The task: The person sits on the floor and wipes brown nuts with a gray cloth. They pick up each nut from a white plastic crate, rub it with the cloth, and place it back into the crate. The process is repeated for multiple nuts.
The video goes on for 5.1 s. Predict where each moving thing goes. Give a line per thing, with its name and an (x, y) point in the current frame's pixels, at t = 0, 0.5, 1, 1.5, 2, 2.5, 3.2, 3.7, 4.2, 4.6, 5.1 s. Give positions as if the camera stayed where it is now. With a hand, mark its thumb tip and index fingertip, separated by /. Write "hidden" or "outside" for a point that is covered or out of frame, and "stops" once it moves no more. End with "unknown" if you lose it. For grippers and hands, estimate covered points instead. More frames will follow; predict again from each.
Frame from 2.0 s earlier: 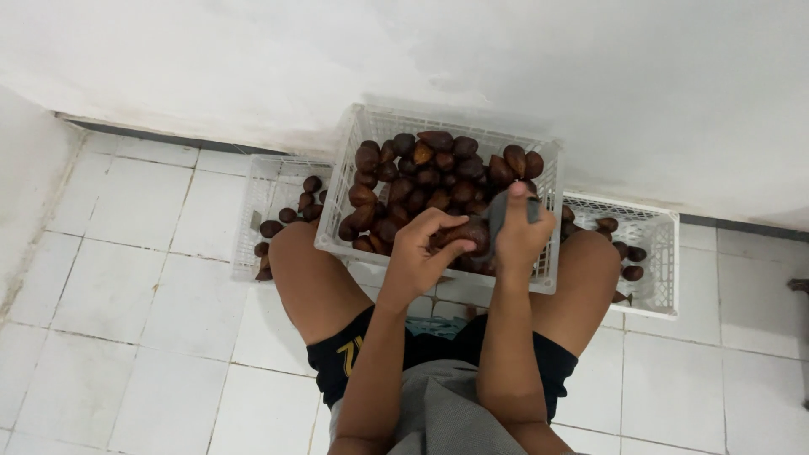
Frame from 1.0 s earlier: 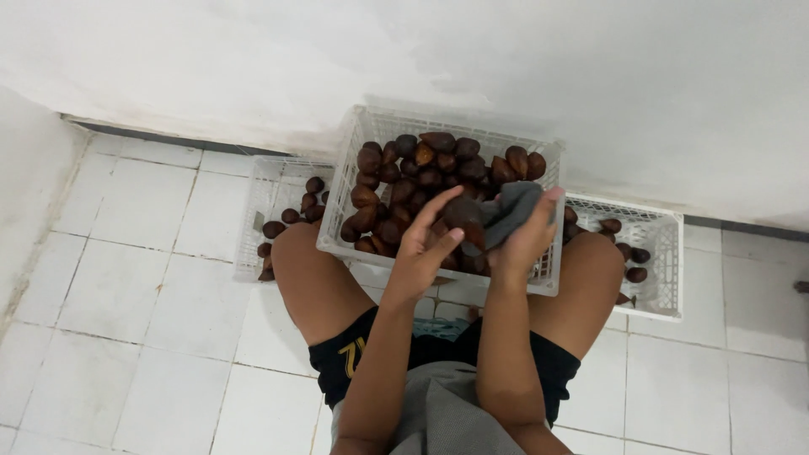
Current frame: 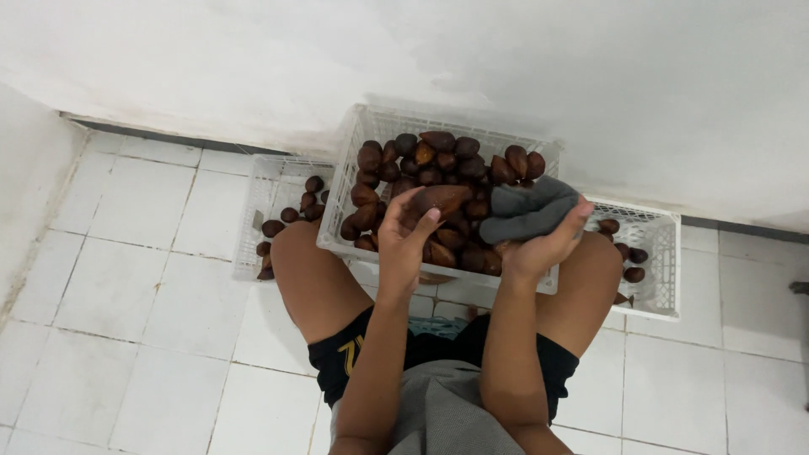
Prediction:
gray cloth: (528, 210) (490, 206) (511, 224) (436, 262) (388, 240) (289, 253) (296, 234) (280, 246) (268, 211) (350, 196) (483, 194)
brown teardrop-shaped nut: (441, 201) (456, 211) (422, 214) (398, 254) (354, 237) (261, 236) hidden hidden hidden hidden hidden
left hand: (436, 208)/(424, 186) (462, 224)/(440, 192) (418, 221)/(415, 196) (389, 254)/(388, 236) (343, 237)/(342, 226) (211, 172)/(230, 184) (216, 150)/(213, 151) (230, 154)/(225, 154) (270, 181)/(280, 168) (338, 169)/(329, 184) (452, 187)/(445, 172)
right hand: (588, 206)/(551, 200) (506, 186)/(490, 196) (544, 195)/(535, 198) (403, 271)/(416, 229) (358, 261)/(365, 216) (263, 251)/(277, 238) (266, 213)/(298, 229) (252, 214)/(279, 215) (263, 203)/(293, 183) (350, 207)/(384, 160) (492, 206)/(497, 180)

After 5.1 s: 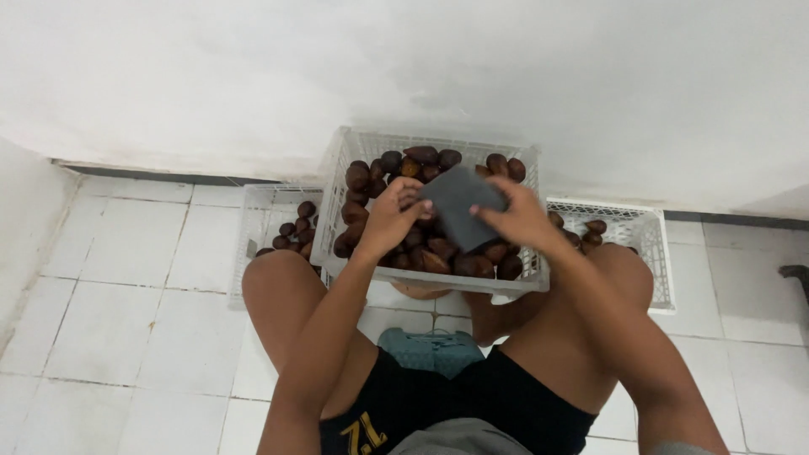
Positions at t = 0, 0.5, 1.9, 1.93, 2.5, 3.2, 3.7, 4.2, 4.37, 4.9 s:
gray cloth: (463, 207) (541, 163) (441, 198) (443, 197) (486, 186) (449, 194) (477, 180) (459, 206) (474, 193) (455, 209)
brown teardrop-shaped nut: hidden hidden hidden hidden (444, 202) (441, 215) (447, 197) (453, 226) (463, 221) (445, 227)
left hand: (432, 202)/(426, 190) (423, 215)/(420, 207) (434, 214)/(440, 199) (435, 212)/(439, 199) (451, 205)/(441, 188) (438, 204)/(437, 205) (451, 207)/(439, 191) (463, 237)/(450, 224) (468, 233)/(454, 213) (461, 237)/(447, 224)
right hand: (472, 218)/(475, 193) (544, 172)/(559, 156) (446, 220)/(440, 191) (448, 218)/(445, 187) (507, 173)/(506, 156) (448, 197)/(445, 183) (491, 174)/(489, 157) (456, 200)/(460, 196) (477, 189)/(479, 184) (448, 210)/(455, 195)

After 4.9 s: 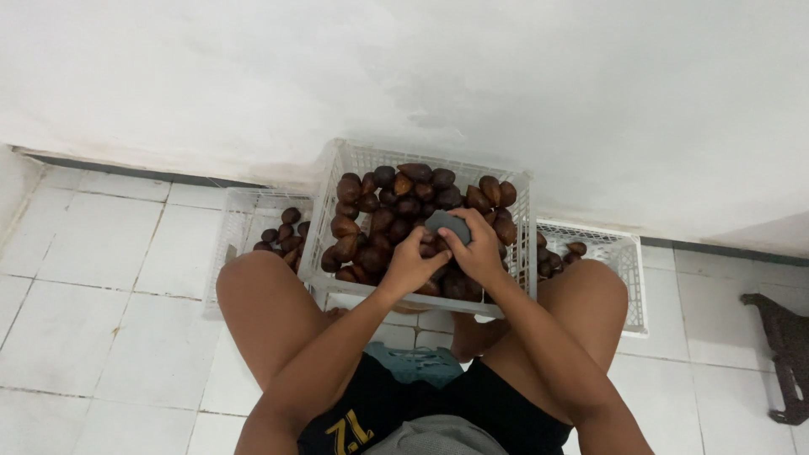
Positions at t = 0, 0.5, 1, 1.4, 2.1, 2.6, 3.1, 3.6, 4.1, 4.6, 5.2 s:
gray cloth: (447, 226) (462, 224) (475, 217) (449, 227) (461, 215) (463, 221) (478, 216) (459, 225) (459, 226) (474, 227) (451, 223)
brown teardrop-shaped nut: (437, 244) (442, 240) (443, 233) (437, 244) (448, 238) (452, 234) (440, 230) (457, 239) (448, 235) (465, 246) (435, 240)
left hand: (453, 255)/(438, 240) (449, 253)/(437, 221) (447, 252)/(436, 218) (448, 260)/(438, 226) (455, 253)/(436, 212) (453, 245)/(452, 213) (446, 240)/(446, 214) (458, 247)/(461, 231) (449, 242)/(442, 227) (462, 254)/(460, 238) (446, 244)/(436, 235)
right hand: (441, 227)/(448, 211) (458, 236)/(466, 210) (469, 217)/(478, 201) (438, 232)/(449, 212) (466, 210)/(467, 213) (479, 210)/(472, 202) (505, 190)/(504, 194) (470, 203)/(463, 205) (481, 207)/(462, 205) (492, 202)/(480, 216) (457, 224)/(455, 214)

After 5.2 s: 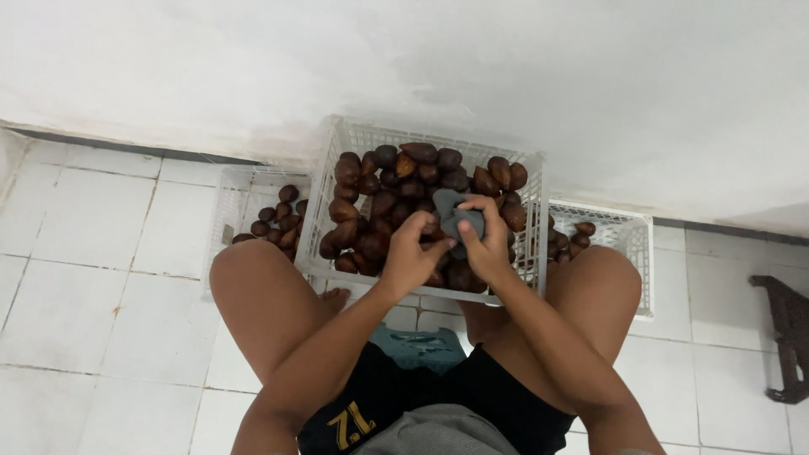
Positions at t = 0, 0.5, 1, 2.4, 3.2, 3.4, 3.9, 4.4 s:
gray cloth: (458, 215) (496, 215) (465, 217) (474, 210) (489, 205) (463, 222) (467, 219) (488, 206)
brown teardrop-shaped nut: (440, 233) (465, 235) (455, 241) (456, 235) (456, 228) (460, 233) (451, 226) (449, 222)
left hand: (452, 237)/(442, 227) (465, 244)/(466, 225) (464, 248)/(456, 235) (459, 243)/(458, 236) (456, 237)/(455, 227) (458, 240)/(458, 234) (451, 236)/(450, 227) (450, 232)/(440, 212)
right hand: (464, 218)/(462, 204) (522, 183)/(509, 197) (466, 208)/(462, 207) (459, 203)/(473, 212) (486, 191)/(491, 189) (474, 200)/(464, 209) (489, 195)/(476, 193) (497, 192)/(493, 192)

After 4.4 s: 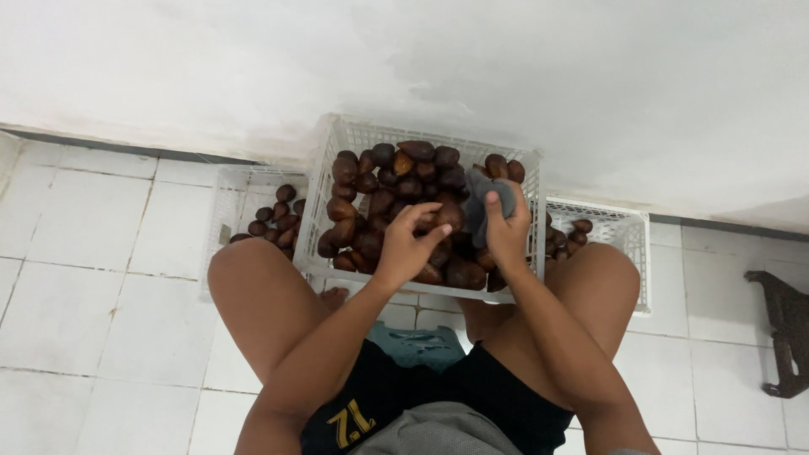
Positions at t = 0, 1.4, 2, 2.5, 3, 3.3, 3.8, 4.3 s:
gray cloth: (487, 202) (473, 208) (472, 212) (447, 213) (466, 216) (470, 219) (461, 216) (482, 210)
brown teardrop-shaped nut: (447, 219) (448, 219) (445, 217) (433, 226) (446, 216) (450, 215) (449, 237) (456, 225)
left hand: (449, 228)/(439, 209) (455, 229)/(439, 209) (451, 224)/(444, 199) (444, 233)/(437, 215) (452, 225)/(441, 198) (453, 230)/(445, 200) (454, 246)/(458, 224) (454, 240)/(454, 209)
right hand: (496, 189)/(491, 188) (493, 190)/(482, 179) (494, 183)/(486, 180) (444, 224)/(444, 197) (488, 199)/(480, 186) (477, 195)/(469, 204) (458, 212)/(454, 203) (497, 212)/(484, 192)

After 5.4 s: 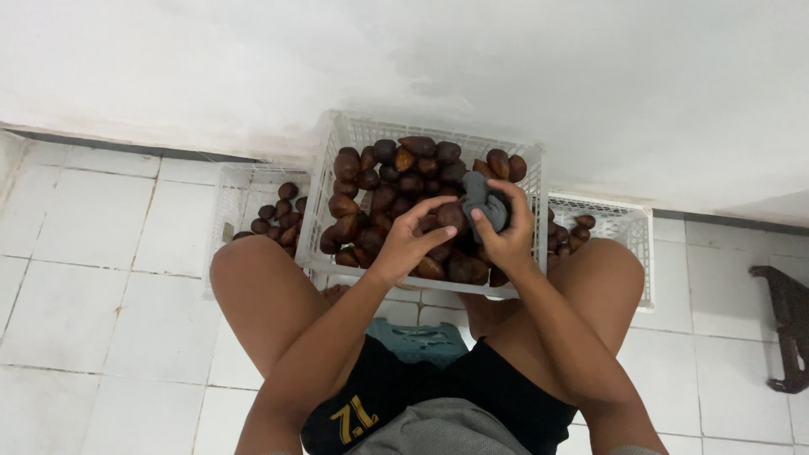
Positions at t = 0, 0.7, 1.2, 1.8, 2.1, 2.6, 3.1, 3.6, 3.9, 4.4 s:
gray cloth: (483, 205) (475, 204) (467, 213) (470, 213) (466, 214) (494, 201) (493, 208) (474, 219) (470, 239) (474, 229)
brown teardrop-shaped nut: (450, 217) (441, 215) (440, 218) (445, 215) (444, 216) (468, 197) (466, 206) (433, 218) stops
left hand: (454, 228)/(455, 198) (440, 213)/(449, 195) (430, 207)/(445, 194) (433, 207)/(437, 199) (434, 211)/(430, 219) (450, 281)/(451, 278) (444, 244)/(440, 231) (442, 229)/(431, 200) (442, 230)/(435, 201) (442, 231)/(438, 202)
right hand: (476, 207)/(494, 179) (469, 205)/(466, 192) (437, 231)/(449, 194) (441, 230)/(454, 195) (439, 229)/(451, 196) (458, 212)/(481, 180) (456, 220)/(481, 187) (457, 224)/(461, 200) (457, 240)/(455, 216) (459, 230)/(462, 207)

